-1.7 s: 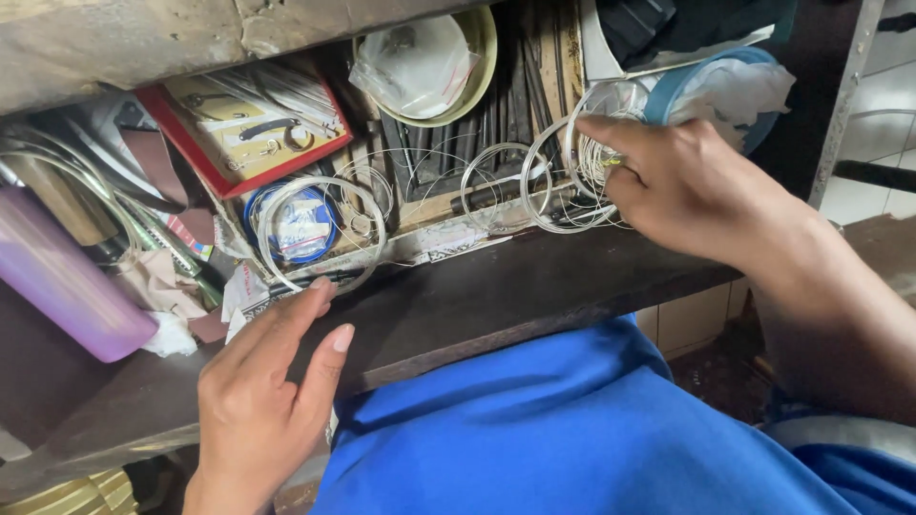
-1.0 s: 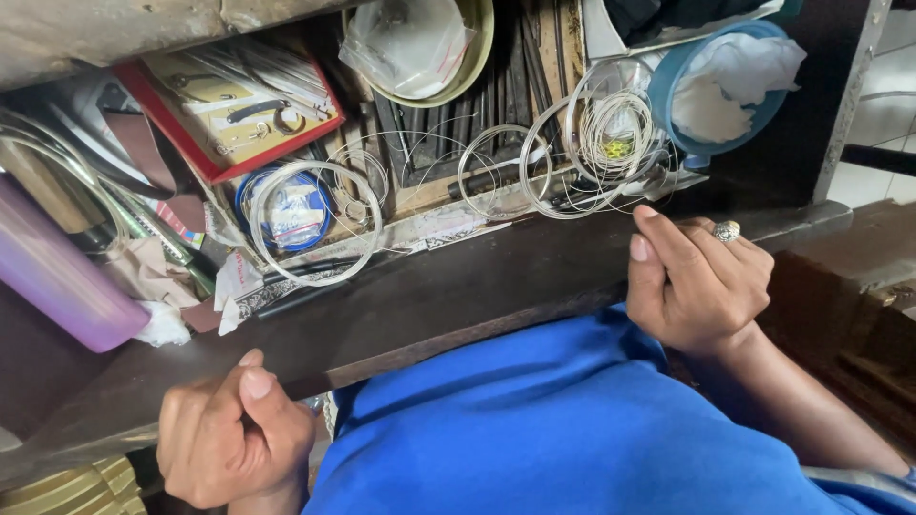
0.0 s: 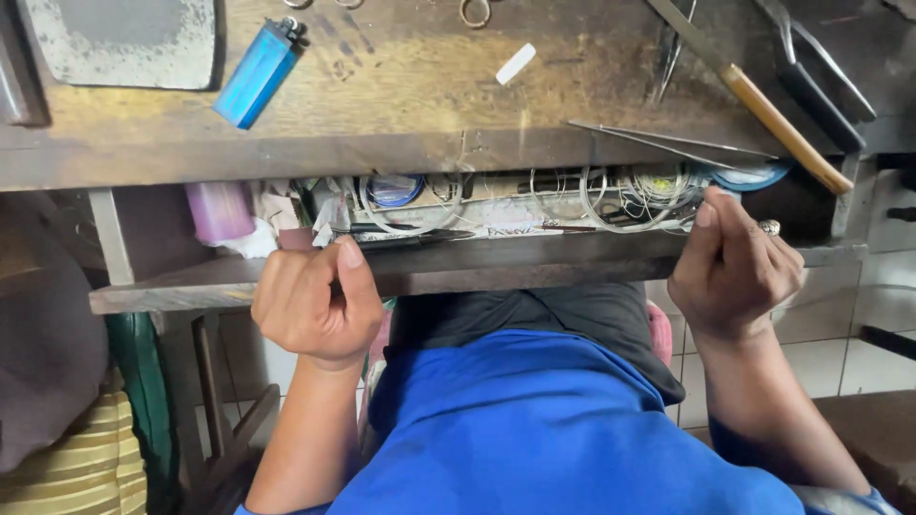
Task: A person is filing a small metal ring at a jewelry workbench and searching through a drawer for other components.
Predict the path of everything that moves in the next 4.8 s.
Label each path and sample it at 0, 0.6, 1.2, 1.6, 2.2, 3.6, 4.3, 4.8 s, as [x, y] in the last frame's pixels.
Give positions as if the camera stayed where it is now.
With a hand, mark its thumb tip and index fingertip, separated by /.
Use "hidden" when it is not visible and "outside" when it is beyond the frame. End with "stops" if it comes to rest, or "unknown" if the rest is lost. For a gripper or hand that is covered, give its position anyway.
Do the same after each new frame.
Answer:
dark wooden drawer: [479, 246] [480, 255] [485, 271] stops
metal file with wooden handle: [737, 83] [737, 83] [737, 83] [705, 61] [666, 134] [641, 111] [644, 106] [648, 94]
blue lighter: [259, 74] [259, 74] [259, 74] [259, 74] [265, 71] [239, 71] stops
small silver ring: hidden hidden hidden hidden hidden outside outside [498, 194]
left hand: [344, 248]/[352, 260] [443, 292]/[392, 267] [438, 244]/[425, 232] [370, 130]/[371, 139] [238, 58]/[213, 34] outside outside [514, 205]/[491, 176]
right hand: [717, 210]/[712, 197] [670, 237]/[677, 267] [722, 199]/[717, 186] [726, 73]/[734, 65] [672, 129]/[682, 123] [650, 127]/[628, 130] [656, 119]/[637, 139] [650, 132]/[629, 132]

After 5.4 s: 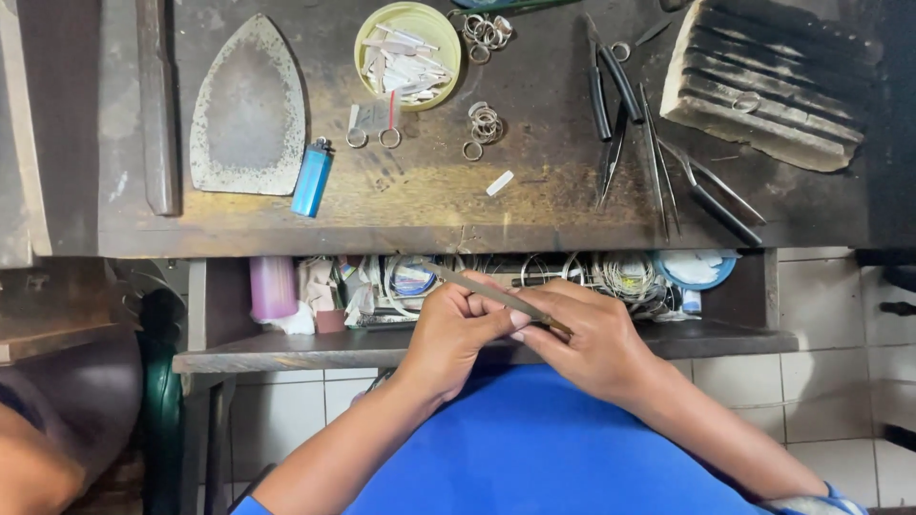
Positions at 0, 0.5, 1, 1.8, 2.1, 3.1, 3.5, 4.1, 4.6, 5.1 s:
dark wooden drawer: [484, 340] [487, 335] [483, 331] [470, 375] stops
metal file with wooden handle: [518, 305] [562, 315] [561, 326] [461, 307] [477, 287] [517, 278] [462, 277] [520, 283] [516, 288] [469, 272]
small silver ring: hidden hidden hidden [488, 309] [487, 303] [452, 264] stops
left hand: [531, 314]/[514, 293] [493, 373]/[475, 344] [497, 384]/[471, 364] [483, 315]/[493, 306] [482, 297]/[491, 298] [445, 267]/[455, 272] [480, 299]/[489, 308] [445, 267]/[454, 271] stops
right hand: [516, 322]/[506, 296] [584, 332]/[593, 333] [580, 349]/[594, 351] [491, 307]/[482, 294] [490, 301]/[479, 279] [543, 303]/[530, 272] [491, 303]/[487, 272] [553, 309]/[535, 283] [557, 309]/[539, 289] [525, 291]/[503, 272]

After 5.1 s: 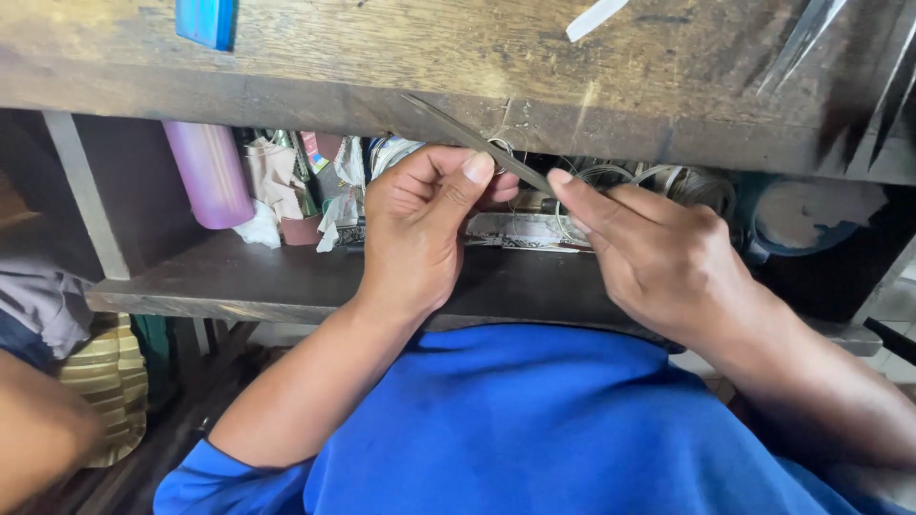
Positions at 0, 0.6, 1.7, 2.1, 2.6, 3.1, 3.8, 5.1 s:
metal file with wooden handle: [515, 167] [503, 148] [543, 184] [524, 163] [540, 138] [504, 172] [605, 205] [541, 178]
small silver ring: [498, 154] [491, 155] [498, 152] [496, 154] [510, 181] [547, 232] [500, 161] [495, 154]
left hand: [485, 163]/[493, 171] [481, 157]/[489, 164] [483, 158]/[490, 164] [484, 156]/[490, 166] [494, 182]/[509, 186] [520, 234]/[541, 230] [489, 170]/[493, 172] [487, 160]/[492, 167]
right hand: [600, 209]/[575, 179] [588, 196]/[561, 162] [602, 223]/[582, 193] [589, 213]/[570, 181] [596, 204]/[589, 162] [562, 240]/[561, 186] [653, 252]/[642, 216] [604, 221]/[578, 193]

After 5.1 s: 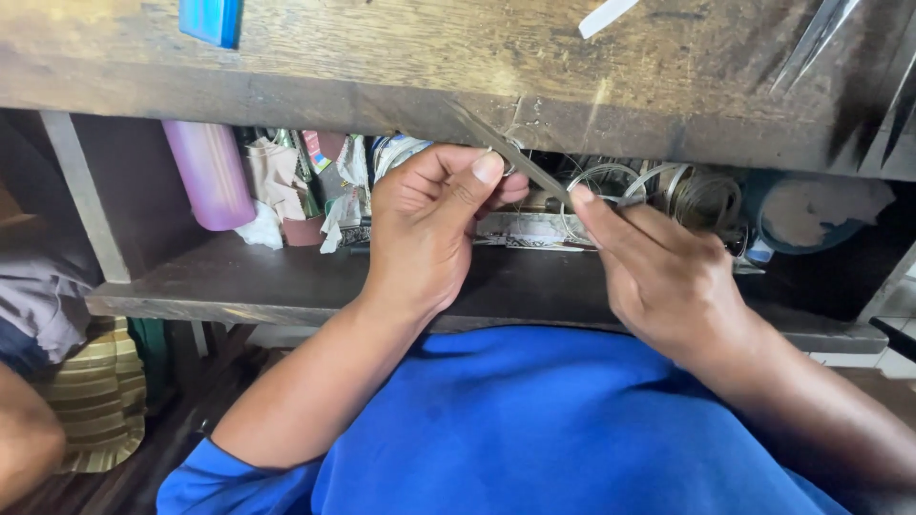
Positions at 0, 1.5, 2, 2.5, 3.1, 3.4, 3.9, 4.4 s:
metal file with wooden handle: [547, 182] [507, 150] [544, 146] [607, 207] [571, 202] [524, 150] stops
small silver ring: [502, 157] [563, 231] [525, 195] [508, 167] stops
left hand: [495, 164]/[499, 171] [543, 238]/[557, 239] [515, 206]/[524, 200] [493, 178]/[503, 177] [492, 167]/[497, 173] stops
right hand: [609, 224]/[584, 196] [556, 241]/[577, 184] [595, 227]/[594, 180] [664, 251]/[648, 215] [633, 240]/[610, 210] [597, 203]/[572, 171] [598, 203]/[564, 171] [597, 209]/[565, 179]

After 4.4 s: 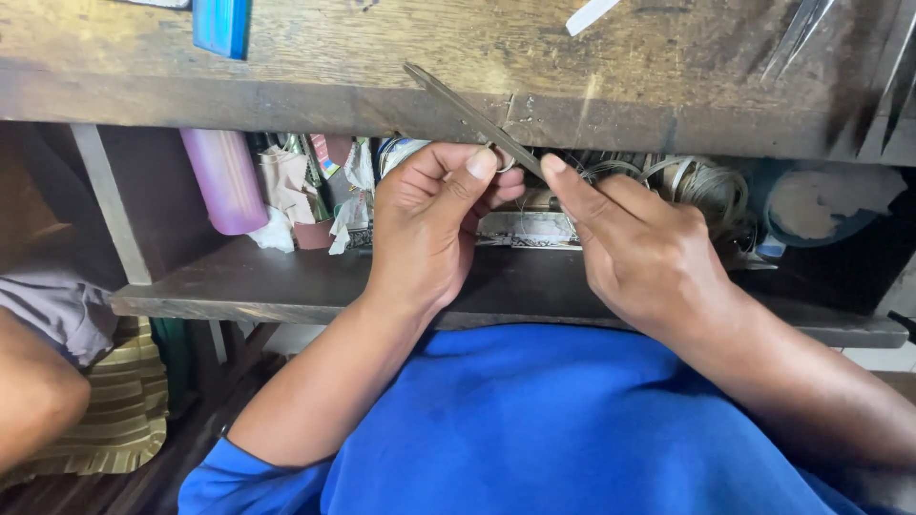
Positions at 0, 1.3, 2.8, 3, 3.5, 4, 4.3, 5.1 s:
metal file with wooden handle: [512, 146] [562, 194] [722, 59] [696, 53] [662, 136] [677, 114] [637, 141] [730, 21]
small silver ring: [499, 156] [502, 153] [641, 206] [640, 202] [590, 133] [580, 121] [590, 135] [657, 180]
left hand: [488, 159]/[492, 166] [485, 160]/[488, 167] [622, 226]/[612, 224] [622, 225]/[626, 206] [592, 160]/[583, 147] [575, 139]/[574, 134] [582, 149]/[586, 148] [612, 213]/[643, 183]
right hand: [592, 199]/[557, 169] [621, 232]/[593, 204] [657, 215]/[752, 84] [649, 202]/[729, 93] [673, 193]/[681, 128] [675, 191]/[686, 120] [661, 195]/[665, 123] [649, 199]/[747, 70]

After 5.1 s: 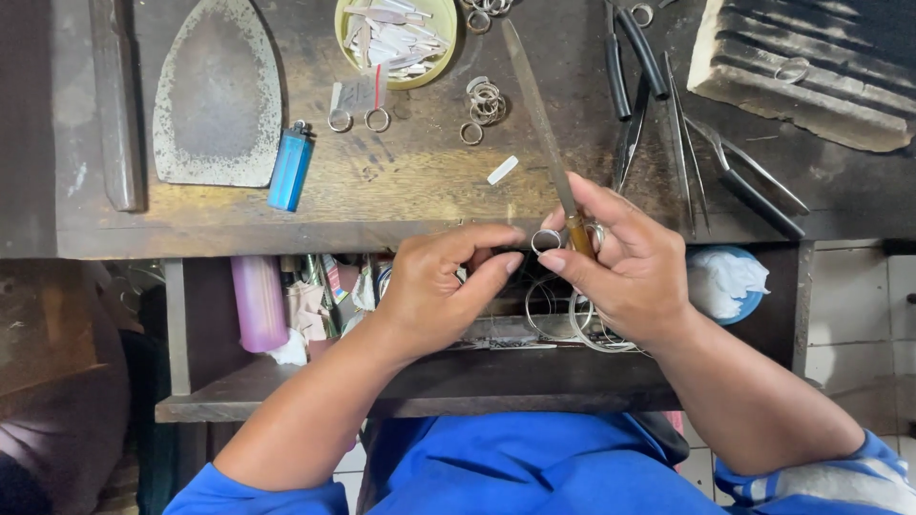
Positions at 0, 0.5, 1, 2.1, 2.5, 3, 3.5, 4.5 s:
metal file with wooden handle: [552, 157] [528, 198] [532, 209] [526, 218] [531, 210] [536, 212] [520, 202] [451, 233]
small silver ring: [545, 242] [534, 255] [525, 253] [523, 258] [524, 252] [523, 250] [528, 252] [484, 265]
left hand: [515, 256]/[523, 233] [519, 252]/[530, 255] [516, 246]/[519, 269] [521, 249]/[534, 273] [515, 248]/[516, 265] [516, 252]/[522, 262] [523, 253]/[522, 275] [480, 276]/[487, 277]
right hand: [547, 256]/[568, 177] [531, 263]/[554, 204] [528, 263]/[551, 209] [522, 268]/[547, 212] [525, 261]/[550, 206] [523, 258]/[550, 205] [522, 265]/[545, 208] [486, 268]/[474, 234]

